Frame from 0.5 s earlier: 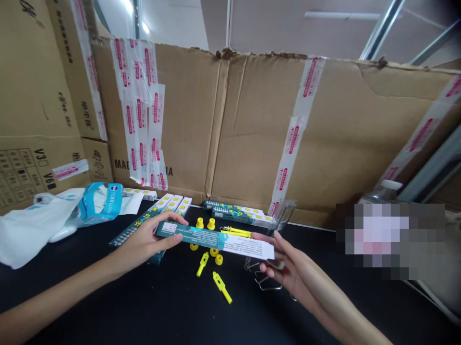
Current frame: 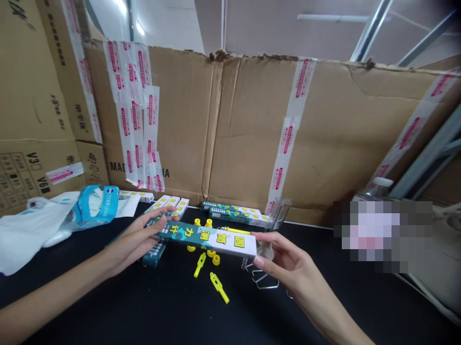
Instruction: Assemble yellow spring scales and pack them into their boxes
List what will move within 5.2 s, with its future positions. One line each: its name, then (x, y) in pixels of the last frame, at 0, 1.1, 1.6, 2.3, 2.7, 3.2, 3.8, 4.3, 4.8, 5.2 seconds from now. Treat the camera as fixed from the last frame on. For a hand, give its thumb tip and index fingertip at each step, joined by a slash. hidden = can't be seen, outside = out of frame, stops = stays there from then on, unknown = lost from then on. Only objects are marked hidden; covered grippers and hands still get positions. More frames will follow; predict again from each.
long teal and white box: (204, 237) (202, 240) (203, 240) (198, 238) (204, 242) (159, 209) (156, 213) (153, 218) stops
left hand: (170, 216)/(175, 208) (177, 223)/(175, 224) (179, 224)/(173, 229) (179, 229)/(179, 224) (184, 247)/(190, 233) (156, 206)/(167, 201) (158, 222)/(158, 205) (188, 260)/(201, 243) (209, 267)/(219, 266) (205, 270)/(214, 270)
right hand: (254, 254)/(251, 237) (256, 245)/(257, 239) (261, 240)/(259, 249) (267, 239)/(254, 233) (268, 246)/(258, 222) (266, 251)/(262, 222) (253, 260)/(247, 235) (286, 231)/(287, 244) (285, 241)/(292, 231) (284, 253)/(290, 244)

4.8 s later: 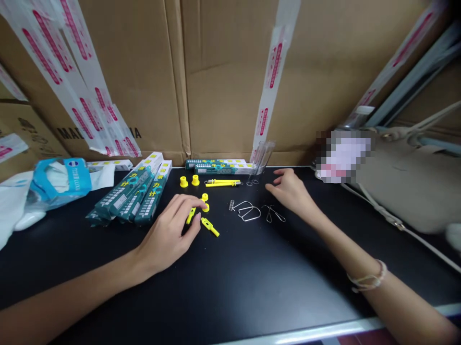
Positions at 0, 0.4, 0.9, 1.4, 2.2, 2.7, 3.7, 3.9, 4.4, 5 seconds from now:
yellow rod with metal spring: (222, 185) (222, 185) (222, 185) (222, 185) (222, 185) (222, 185) (222, 185) (222, 186) (224, 184) (212, 198)
round yellow cap: (181, 202) (181, 202) (181, 202) (181, 202) (181, 202) (181, 202) (181, 202) (181, 202) (181, 202) (188, 210)
left hand: (197, 216)/(206, 213) (194, 218)/(203, 217) (199, 226)/(216, 218) (202, 227)/(214, 223) (202, 226)/(207, 224) (205, 233)/(212, 228) (196, 225)/(212, 217) (207, 241)/(218, 229) (188, 222)/(206, 211) (185, 212)/(196, 202)
right hand: (267, 183)/(273, 173) (265, 192)/(271, 184) (259, 197)/(258, 196) (238, 202)/(235, 202) (218, 229)/(214, 228) (217, 233)/(212, 234) (247, 191)/(235, 181) (238, 190)/(238, 188) (237, 189)/(237, 190) (230, 204)/(225, 199)

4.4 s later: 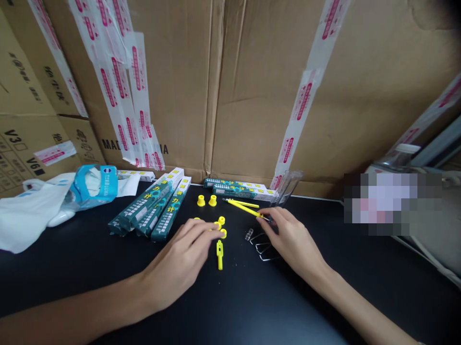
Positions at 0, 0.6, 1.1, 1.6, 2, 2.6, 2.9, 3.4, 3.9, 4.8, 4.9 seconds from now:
yellow rod with metal spring: (246, 209) (233, 223) (230, 230) (229, 233) (228, 237) (230, 236) (230, 238) (231, 242) (231, 250) (227, 249) (224, 249)
round yellow cap: (197, 219) (205, 231) (204, 229) (202, 230) (202, 233) (204, 231) (206, 234) (208, 234) (210, 243) (216, 250) (217, 250)
left hand: (205, 245)/(225, 236) (202, 233)/(214, 224) (210, 233)/(212, 221) (210, 234)/(212, 228) (211, 241)/(211, 231) (210, 234)/(215, 225) (209, 237)/(218, 230) (210, 238)/(221, 227) (215, 247)/(226, 238) (219, 258)/(220, 246) (220, 263)/(219, 250)
right hand: (259, 216)/(258, 216) (252, 233)/(245, 226) (249, 240)/(242, 233) (250, 240)/(242, 233) (248, 244)/(239, 237) (248, 244)/(239, 237) (246, 248)/(234, 239) (245, 250)/(239, 254) (244, 258)/(240, 261) (243, 251)/(235, 241) (243, 253)/(236, 240)

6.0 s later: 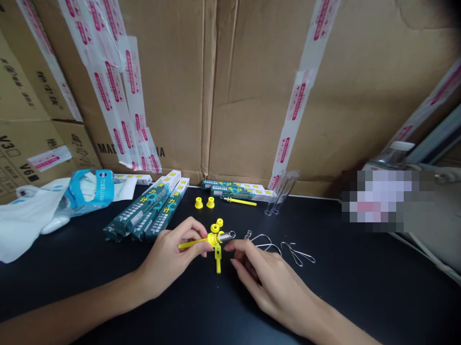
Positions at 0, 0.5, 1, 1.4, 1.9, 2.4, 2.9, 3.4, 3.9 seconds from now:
yellow rod with metal spring: (206, 241) (208, 243) (208, 238) (201, 227) stops
round yellow cap: (211, 240) (212, 242) (210, 237) (204, 223) (202, 221) (204, 223) (202, 222) (203, 219) (201, 217)
round yellow cap: (221, 236) (221, 236) (221, 236) (221, 236) (221, 236) (221, 236) (221, 236) (221, 236) (231, 245)
left hand: (210, 241)/(205, 241) (215, 248)/(209, 243) (208, 234)/(206, 250) (206, 230)/(206, 230) (202, 226)/(199, 242) (204, 226)/(210, 234) (206, 226)/(211, 235) (209, 227)/(207, 234) (208, 228)/(210, 230)
right hand: (238, 263)/(226, 256) (236, 268)/(223, 263) (244, 253)/(233, 249) (250, 240)/(238, 236) (250, 238)/(247, 228) (264, 225)/(253, 222) (288, 220)/(279, 222) (233, 247)/(218, 232) (235, 247)/(230, 244)

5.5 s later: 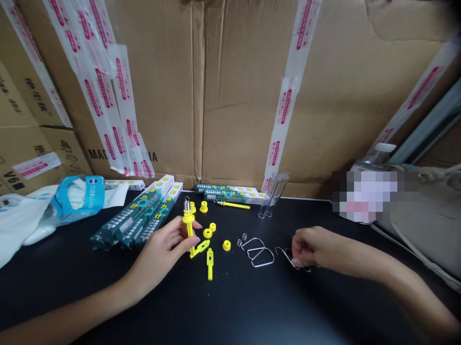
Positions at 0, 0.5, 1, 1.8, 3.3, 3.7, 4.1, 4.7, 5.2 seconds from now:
yellow rod with metal spring: (189, 226) (193, 230) (195, 236) (189, 232) (201, 252) stops
round yellow cap: (189, 218) (192, 220) (195, 225) (186, 223) (201, 237) stops
metal wire hook: (287, 256) (263, 227) (202, 282) (209, 272) (194, 294) (204, 288) (205, 285) stops
left hand: (199, 236)/(198, 229) (204, 239)/(201, 235) (209, 248)/(202, 241) (204, 244)/(196, 240) (213, 252)/(206, 260) (216, 249)/(208, 263) stops
right hand: (296, 260)/(298, 263) (259, 230)/(256, 231) (208, 280)/(198, 286) (207, 279)/(211, 276) (209, 292)/(214, 300) (214, 297)/(219, 306) (216, 294)/(219, 300) (219, 293)/(219, 298) (216, 293)/(221, 305)

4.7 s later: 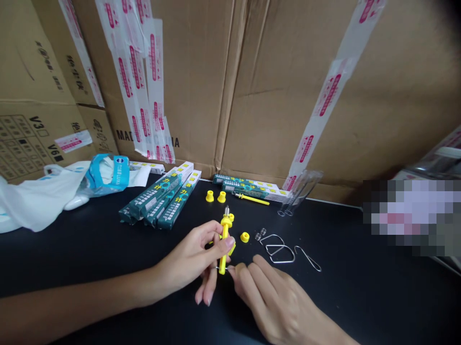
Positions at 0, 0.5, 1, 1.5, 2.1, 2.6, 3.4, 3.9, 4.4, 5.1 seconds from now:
yellow rod with metal spring: (225, 237) (226, 239) (226, 240) (223, 236) (208, 237) (204, 242) (200, 285) (217, 223) (216, 225) (210, 244)
round yellow cap: (226, 222) (227, 224) (228, 225) (225, 222) (199, 232) (200, 242) (208, 278) (212, 212) (214, 221) (201, 285)
metal wire hook: (227, 268) (227, 268) (228, 268) (227, 269) (240, 248) (235, 241) (245, 256) (229, 271) hidden hidden
left hand: (241, 237)/(226, 250) (244, 237)/(229, 251) (244, 238)/(228, 252) (237, 232)/(228, 247) (236, 240)/(214, 241) (236, 242)/(212, 244) (226, 258)/(216, 270) (225, 219)/(217, 225) (226, 221)/(227, 206) (220, 217)/(228, 241)
right hand: (240, 280)/(238, 284) (237, 279)/(240, 291) (236, 280)/(241, 295) (239, 268)/(237, 285) (220, 267)/(218, 271) (228, 264)/(228, 270) (222, 271)/(267, 280) (226, 291)/(209, 299) (218, 297)/(222, 287) (225, 281)/(227, 297)

